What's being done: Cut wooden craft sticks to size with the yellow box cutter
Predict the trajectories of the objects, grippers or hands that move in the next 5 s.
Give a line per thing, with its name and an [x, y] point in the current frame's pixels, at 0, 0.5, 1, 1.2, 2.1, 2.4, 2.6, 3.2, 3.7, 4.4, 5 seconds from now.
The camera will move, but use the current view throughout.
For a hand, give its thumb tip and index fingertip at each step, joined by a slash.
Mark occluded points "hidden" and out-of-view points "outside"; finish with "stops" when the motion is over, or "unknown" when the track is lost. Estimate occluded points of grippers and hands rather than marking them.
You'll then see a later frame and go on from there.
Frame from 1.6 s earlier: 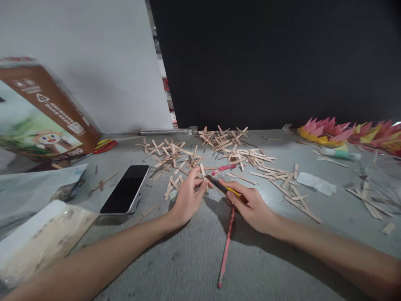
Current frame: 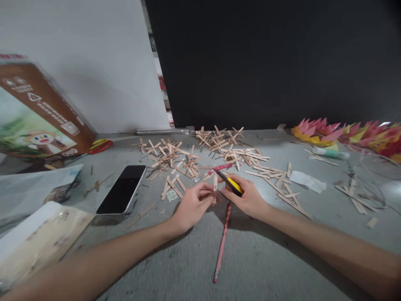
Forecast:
yellow and black box cutter: [231, 183] [227, 183] [224, 185] [225, 186] [228, 182] [234, 171] [235, 173] [235, 176] [239, 171] [259, 175] [248, 167]
wooden craft stick: [216, 186] [205, 176] [210, 177] [208, 177] [210, 179] [215, 185] [212, 180] [209, 176] [221, 198] [219, 206] [220, 201]
left hand: [216, 195]/[215, 194] [207, 183]/[205, 181] [215, 189]/[211, 187] [214, 188]/[209, 177] [215, 189]/[210, 191] [218, 193]/[215, 194] [215, 188]/[214, 191] [211, 183]/[209, 181] [219, 198]/[213, 203] [222, 208]/[223, 194] [227, 215]/[223, 195]
right hand: [222, 189]/[220, 183] [229, 188]/[218, 177] [228, 189]/[217, 179] [227, 190]/[218, 181] [228, 188]/[217, 178] [234, 176]/[228, 164] [235, 177]/[228, 164] [238, 180]/[231, 170] [247, 169]/[239, 160] [246, 168]/[239, 165] [238, 171]/[234, 163]

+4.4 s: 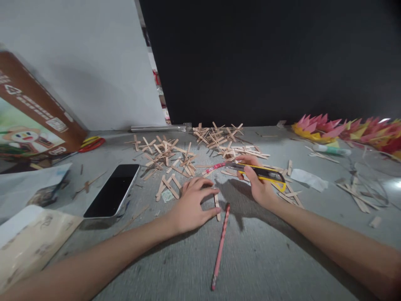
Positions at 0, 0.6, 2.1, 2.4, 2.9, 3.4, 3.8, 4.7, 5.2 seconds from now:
yellow and black box cutter: [259, 174] [248, 166] [232, 169] [232, 170] [231, 170] [232, 174] [231, 175] [236, 170] [233, 170]
wooden craft stick: [217, 207] [218, 202] [218, 203] [218, 203] [219, 203] [213, 196] [213, 203] [218, 200] [218, 202]
left hand: [220, 209]/[222, 194] [225, 216]/[221, 195] [225, 215]/[220, 195] [226, 215]/[220, 196] [225, 215]/[221, 195] [200, 205]/[212, 201] [198, 203]/[209, 211] [214, 201]/[212, 203] [215, 202]/[212, 203]
right hand: [246, 166]/[238, 164] [238, 170]/[233, 161] [222, 164]/[236, 177] [222, 165]/[236, 178] [216, 171]/[232, 181] [217, 174]/[233, 187] [218, 174]/[234, 187] [224, 162]/[235, 176] [223, 155]/[232, 173]

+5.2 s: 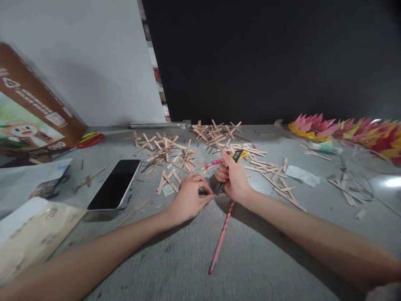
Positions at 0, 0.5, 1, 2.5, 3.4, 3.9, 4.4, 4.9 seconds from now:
yellow and black box cutter: [231, 166] [231, 166] [240, 164] [237, 170] [238, 173] [234, 166] [239, 161] [237, 166]
wooden craft stick: [217, 196] [215, 196] [216, 194] [217, 194] [215, 195] [217, 195] [217, 187] [209, 169]
left hand: [214, 196]/[211, 197] [211, 196]/[211, 197] [211, 195]/[210, 197] [209, 195]/[210, 196] [211, 195]/[210, 196] [213, 196]/[210, 197] [211, 185]/[209, 181] [192, 170]/[196, 169]
right hand: [222, 152]/[230, 168] [222, 156]/[229, 170] [229, 152]/[236, 170] [228, 163]/[238, 177] [224, 167]/[236, 181] [225, 155]/[233, 170] [234, 147]/[236, 165] [235, 168]/[226, 162]

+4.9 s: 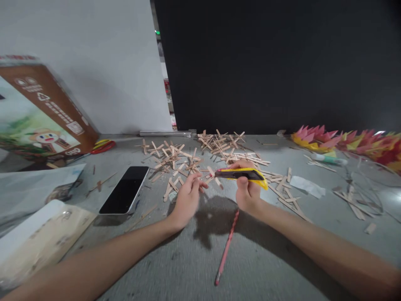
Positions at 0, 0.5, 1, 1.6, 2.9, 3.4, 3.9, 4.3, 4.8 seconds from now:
yellow and black box cutter: [242, 175] [246, 193] [244, 207] [247, 195] hidden [236, 210] [236, 210] [234, 209] [238, 211]
wooden craft stick: [214, 177] [211, 182] [209, 186] [209, 185] [210, 186] [218, 196] stops
left hand: [199, 178]/[202, 176] [206, 181]/[208, 177] [216, 191]/[213, 181] [216, 189]/[212, 181] [218, 191]/[212, 183] [220, 205]/[219, 190] stops
right hand: [241, 177]/[231, 171] [237, 194]/[235, 184] [235, 208]/[233, 196] [241, 194]/[242, 193] unknown

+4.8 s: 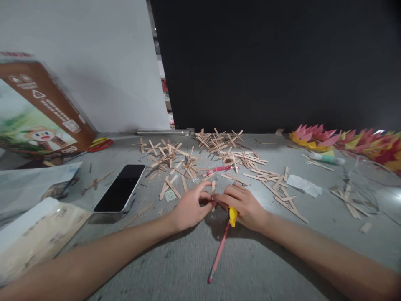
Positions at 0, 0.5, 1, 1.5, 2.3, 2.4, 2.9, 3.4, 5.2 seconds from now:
yellow and black box cutter: [233, 211] [231, 212] [228, 210] [229, 209] [232, 212] [232, 209] [233, 207] [231, 221] [251, 216]
wooden craft stick: [213, 195] [215, 197] [216, 196] [216, 195] [215, 197] [216, 198] [219, 199] [207, 177] [201, 184]
left hand: [215, 203]/[215, 187] [216, 206]/[219, 190] [214, 207]/[219, 189] [217, 205]/[217, 189] [216, 195]/[216, 195] [216, 195]/[214, 199] [220, 201]/[217, 214] [207, 184]/[204, 199] [209, 181]/[210, 187]
right hand: [222, 204]/[214, 199] [222, 204]/[216, 203] [221, 203]/[219, 205] [222, 202]/[220, 206] [222, 204]/[221, 207] [224, 201]/[223, 204] [226, 199]/[224, 201] [223, 207]/[219, 211] [247, 225]/[238, 198]

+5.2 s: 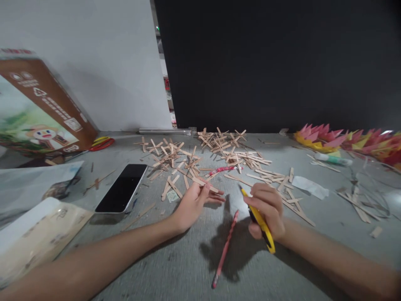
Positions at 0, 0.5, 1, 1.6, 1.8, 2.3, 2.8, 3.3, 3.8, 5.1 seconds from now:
yellow and black box cutter: [258, 219] [244, 203] [245, 208] [245, 207] [244, 207] [245, 216] [247, 214] [241, 218] [250, 206] [247, 208]
left hand: [213, 181]/[213, 188] [216, 187]/[207, 184] stops
right hand: [253, 229]/[244, 199] [240, 215]/[232, 187] [233, 208]/[227, 195] [232, 208]/[227, 194] [232, 208]/[227, 195] [234, 209]/[226, 199] [236, 209]/[228, 199] [232, 213]/[224, 202] [236, 201]/[232, 195] [235, 203]/[231, 196]

